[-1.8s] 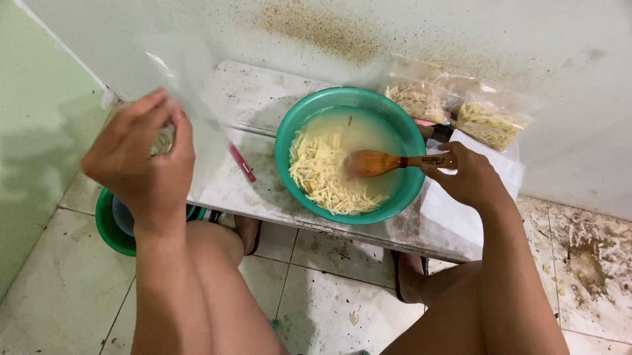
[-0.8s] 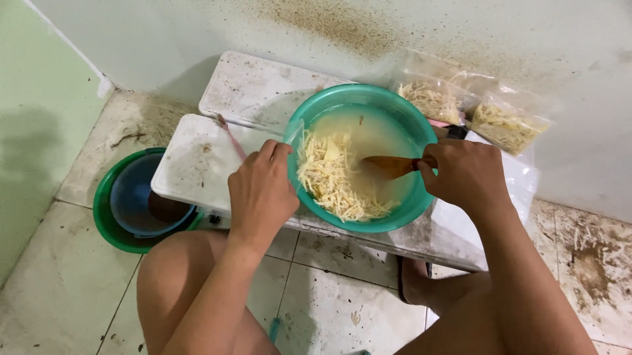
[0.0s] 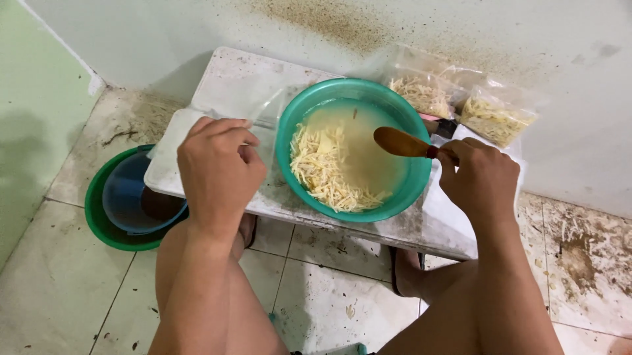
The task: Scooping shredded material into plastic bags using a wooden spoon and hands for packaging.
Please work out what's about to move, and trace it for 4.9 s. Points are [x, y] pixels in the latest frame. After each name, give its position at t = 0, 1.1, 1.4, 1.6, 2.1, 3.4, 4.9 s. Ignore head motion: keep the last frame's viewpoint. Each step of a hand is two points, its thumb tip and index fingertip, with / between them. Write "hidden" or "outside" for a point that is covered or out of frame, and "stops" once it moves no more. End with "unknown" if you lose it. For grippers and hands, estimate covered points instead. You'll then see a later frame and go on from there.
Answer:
wooden spoon: [427, 150] [391, 166] [409, 169] [418, 169] [427, 166] [417, 170] [397, 173]
clear plastic bag: [259, 110] [289, 102] [287, 108] [281, 119] [294, 135] [301, 131] [308, 130]
left hand: [236, 150]/[255, 139] [283, 136]/[276, 71] [260, 147]/[272, 87] [262, 162]/[275, 103] [271, 176]/[284, 123] [291, 175]/[299, 120] [302, 175]/[309, 117]
right hand: [445, 154]/[444, 153] [407, 164]/[406, 165] [427, 168]/[427, 168] [436, 168]/[436, 170] [452, 164]/[453, 168] [435, 169]/[435, 170] [413, 168]/[421, 174]

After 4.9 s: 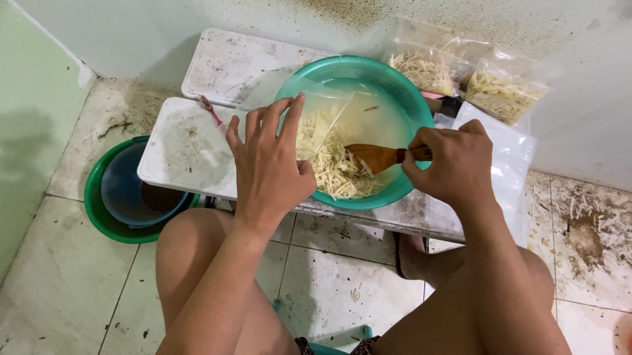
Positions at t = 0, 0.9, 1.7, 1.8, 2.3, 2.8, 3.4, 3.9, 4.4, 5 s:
wooden spoon: [398, 156] [399, 154] [387, 137] [386, 137] [409, 134] [433, 137] [401, 149] [417, 141] [403, 147] [400, 144]
right hand: [415, 149]/[423, 156] [416, 152]/[415, 156] [426, 119]/[405, 124] [421, 121]/[403, 126] [449, 119]/[432, 123] [479, 118]/[462, 123] [435, 126]/[421, 133] [459, 117]/[450, 128] [442, 121]/[423, 131] [436, 120]/[418, 128]

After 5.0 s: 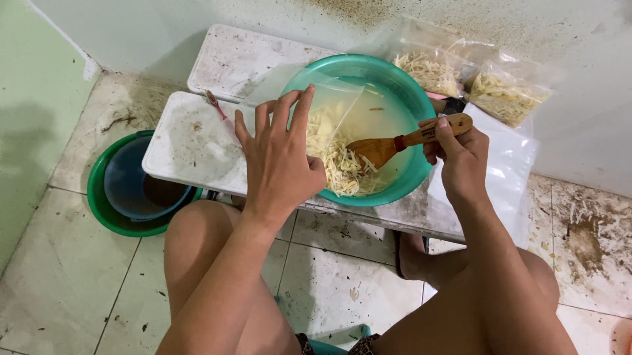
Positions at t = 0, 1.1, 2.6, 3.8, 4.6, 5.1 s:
wooden spoon: [404, 142] [456, 132] [444, 145] [384, 125] [429, 124] [445, 66]
clear plastic bag: [311, 106] [318, 109] [319, 111] [342, 98] [409, 120] [403, 72]
clump of pale yellow shreds: hidden [389, 151] [385, 178] [317, 112] [349, 130] [340, 104]
left hand: [308, 159]/[311, 90] [314, 164]/[321, 93] [316, 165]/[321, 93] [386, 199]/[401, 132] [328, 117]/[275, 63] [329, 130]/[331, 97]
right hand: [440, 119]/[421, 127] [512, 109]/[489, 117] [490, 110]/[474, 122] [425, 125]/[419, 137] [483, 113]/[483, 113] [531, 11]/[487, 24]

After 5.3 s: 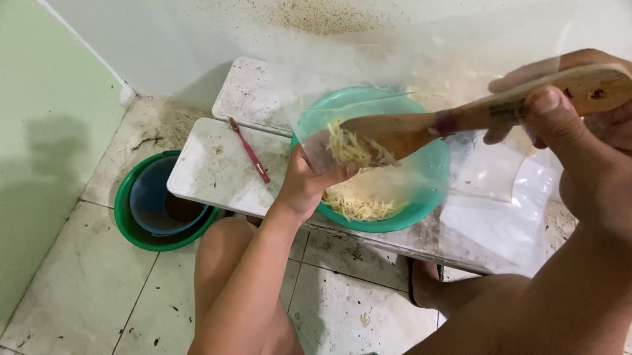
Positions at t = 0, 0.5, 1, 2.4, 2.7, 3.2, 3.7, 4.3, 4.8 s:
wooden spoon: [454, 120] [445, 119] [421, 131] [458, 126] [464, 126] [469, 119] [416, 136] [446, 131] [466, 127]
clear plastic bag: [420, 104] [413, 110] [399, 100] [424, 107] [407, 98] [409, 99] [387, 104] [392, 98] [397, 103]
clump of pale yellow shreds: [354, 146] [355, 148] [321, 149] [349, 152] [344, 154] [342, 153] [333, 157] [326, 162] [335, 168]
left hand: [356, 166]/[356, 139] [364, 165]/[347, 143] [357, 154]/[348, 138] [360, 160]/[348, 153] [349, 145]/[342, 135] [351, 147]/[337, 131] [354, 148]/[332, 124] [335, 132]/[329, 127] [340, 136]/[336, 132]
right hand: [537, 86]/[514, 86] [549, 72]/[520, 88] [509, 103]/[483, 102] [582, 99]/[541, 99] [589, 100]/[550, 100] [595, 92]/[555, 94] [494, 108]/[471, 105] unknown

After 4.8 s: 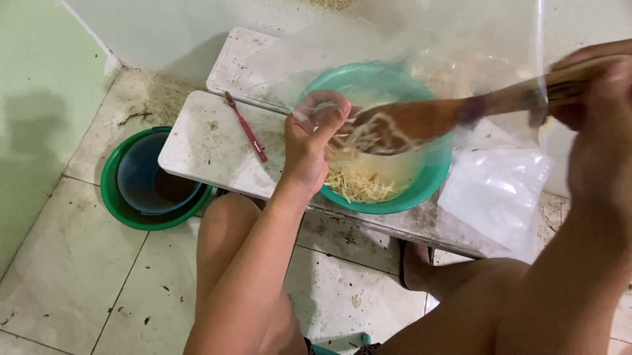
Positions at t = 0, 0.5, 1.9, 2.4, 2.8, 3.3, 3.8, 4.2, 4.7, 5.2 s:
wooden spoon: [477, 107] [504, 88] [428, 111] [460, 93] [440, 111] [523, 70] [477, 76] [428, 95] [440, 83] [461, 66]
clear plastic bag: [410, 77] [403, 74] [414, 89] [427, 89] [411, 83] [377, 69] [386, 77] [395, 77] [404, 71] [411, 69]
clump of pale yellow shreds: [341, 145] [333, 141] [338, 146] [337, 141] [337, 143] [308, 137] [321, 146] [320, 122] stops
left hand: [348, 111]/[343, 107] [337, 102]/[337, 100] [329, 104]/[349, 120] [320, 98]/[338, 107] [307, 91]/[334, 104] [281, 80]/[307, 92] [303, 87]/[310, 78] [340, 107]/[321, 84] [343, 109]/[323, 86] [367, 159]/[274, 45]
right hand: [611, 61]/[562, 71] [611, 95]/[603, 62] [525, 73]/[497, 85] [589, 53]/[536, 66] [547, 63]/[513, 75] [630, 69]/[623, 42] [589, 48]/[548, 59] [517, 72]/[487, 72] [538, 66]/[501, 63] [567, 54]/[538, 54]

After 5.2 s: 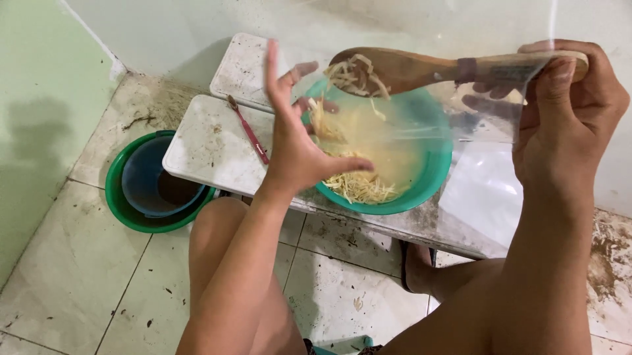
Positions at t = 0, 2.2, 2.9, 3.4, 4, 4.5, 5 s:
wooden spoon: [459, 70] [563, 79] [425, 120] [420, 134] [422, 153] [413, 157] [419, 147]
clear plastic bag: [410, 74] [335, 53] [341, 44] [341, 47] [323, 53] [324, 52] [324, 47]
clump of pale yellow shreds: [324, 122] [258, 105] [273, 102] [278, 107] [272, 114] [278, 112] [278, 110]
left hand: [368, 161]/[277, 51] [304, 94]/[237, 79] [322, 100]/[256, 80] [328, 106]/[261, 86] [323, 113]/[254, 88] stops
right hand: [562, 59]/[534, 58] outside/[621, 100] [436, 108]/[442, 123] [443, 128]/[433, 137] [449, 144]/[437, 152] [435, 150]/[425, 158] [445, 146]/[429, 146]

